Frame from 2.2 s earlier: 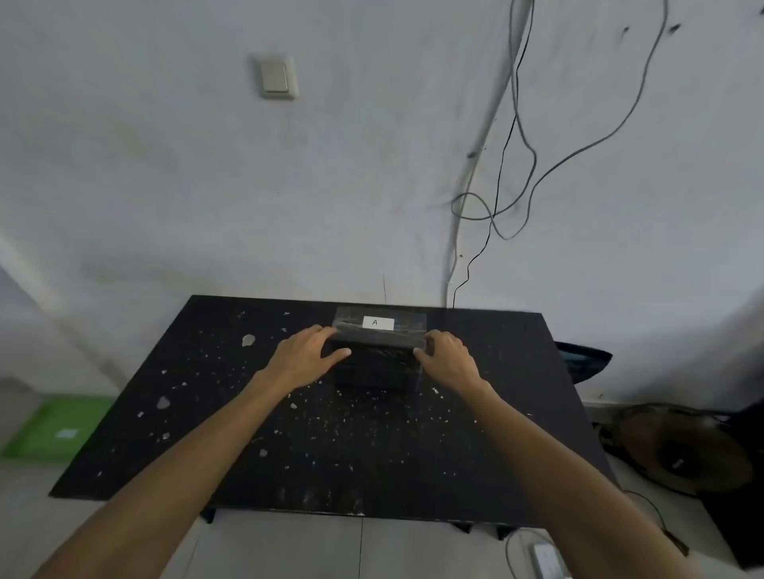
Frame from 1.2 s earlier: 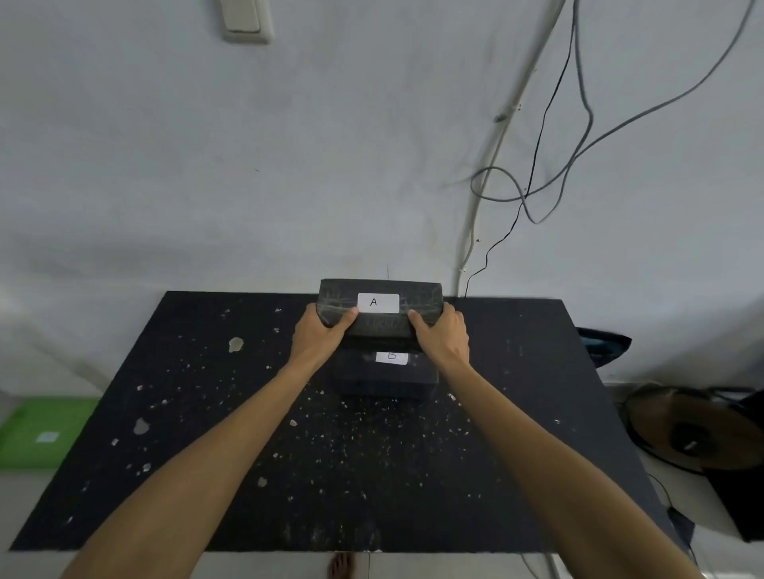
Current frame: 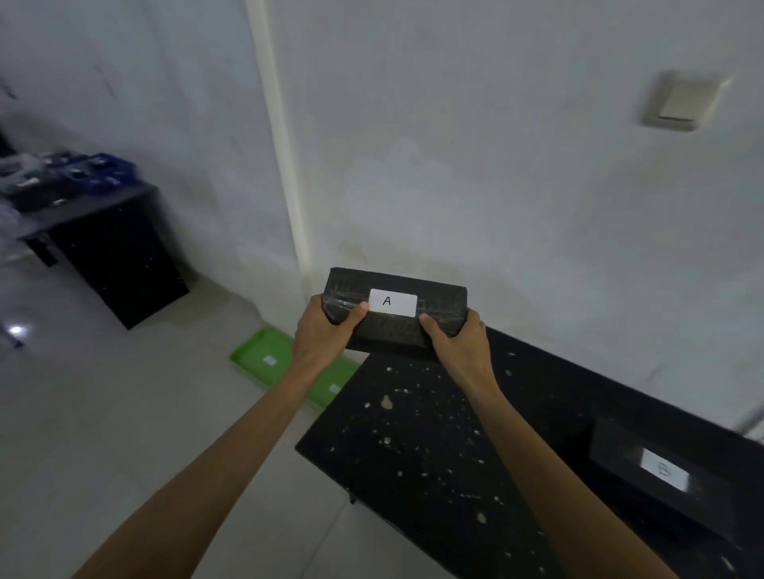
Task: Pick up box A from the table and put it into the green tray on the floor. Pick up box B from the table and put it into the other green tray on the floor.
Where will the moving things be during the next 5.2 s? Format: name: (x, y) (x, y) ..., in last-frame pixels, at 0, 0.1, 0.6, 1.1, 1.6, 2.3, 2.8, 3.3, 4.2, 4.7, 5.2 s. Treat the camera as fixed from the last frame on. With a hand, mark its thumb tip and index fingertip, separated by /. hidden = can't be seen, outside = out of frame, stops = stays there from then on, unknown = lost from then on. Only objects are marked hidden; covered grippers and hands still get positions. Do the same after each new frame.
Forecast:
black box labeled A: (393, 310) (359, 309) (275, 279) (278, 265) (311, 306) (331, 378) (329, 378) (329, 378) (329, 378) hidden hidden
black box labeled B: (659, 480) (659, 480) (659, 480) (659, 480) (659, 480) (659, 480) (659, 480) (659, 480) (659, 480) (659, 480) (638, 473)
left hand: (367, 302)/(340, 300) (332, 300)/(309, 301) (250, 273)/(231, 271) (255, 262)/(249, 262) (294, 303)/(291, 299) (317, 377)/(317, 373) (315, 353)/(318, 343) (329, 278)/(344, 278) (472, 441)/(482, 423) (606, 441)/(574, 410) (628, 450)/(590, 431)
right hand: (423, 314)/(456, 308) (388, 314)/(416, 308) (302, 282)/(324, 273) (297, 270)/(316, 269) (323, 316)/(337, 317) (340, 385)/(351, 385) (338, 361)/(344, 366) (344, 295)/(358, 296) (570, 476)/(586, 485) (740, 510)/(739, 515) (698, 479)/(738, 495)

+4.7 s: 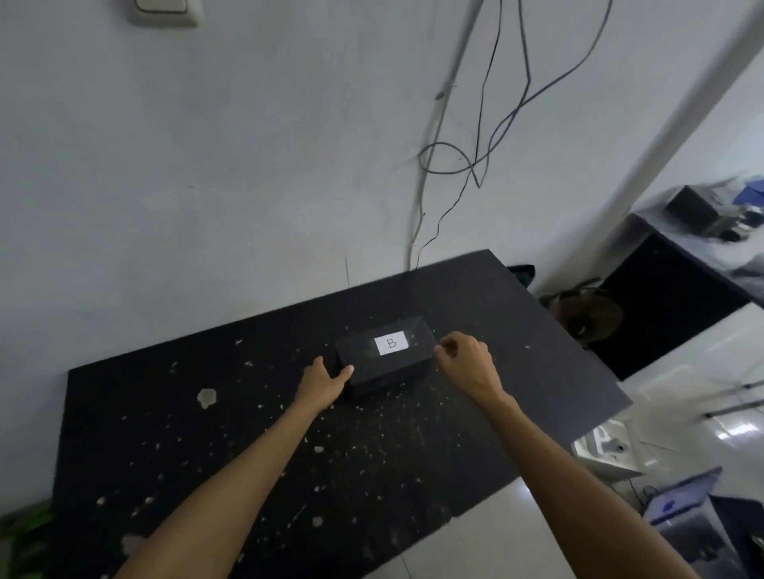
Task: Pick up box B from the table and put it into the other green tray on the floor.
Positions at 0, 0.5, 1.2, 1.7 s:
black box labeled B: (387, 355) (382, 356) (376, 232) (371, 143)
left hand: (353, 366)/(319, 357) (369, 351)/(340, 357) (395, 224)/(322, 226) (392, 120)/(292, 107)
right hand: (439, 349)/(440, 349) (411, 332)/(430, 318) (433, 207)/(453, 178) (444, 125)/(477, 87)

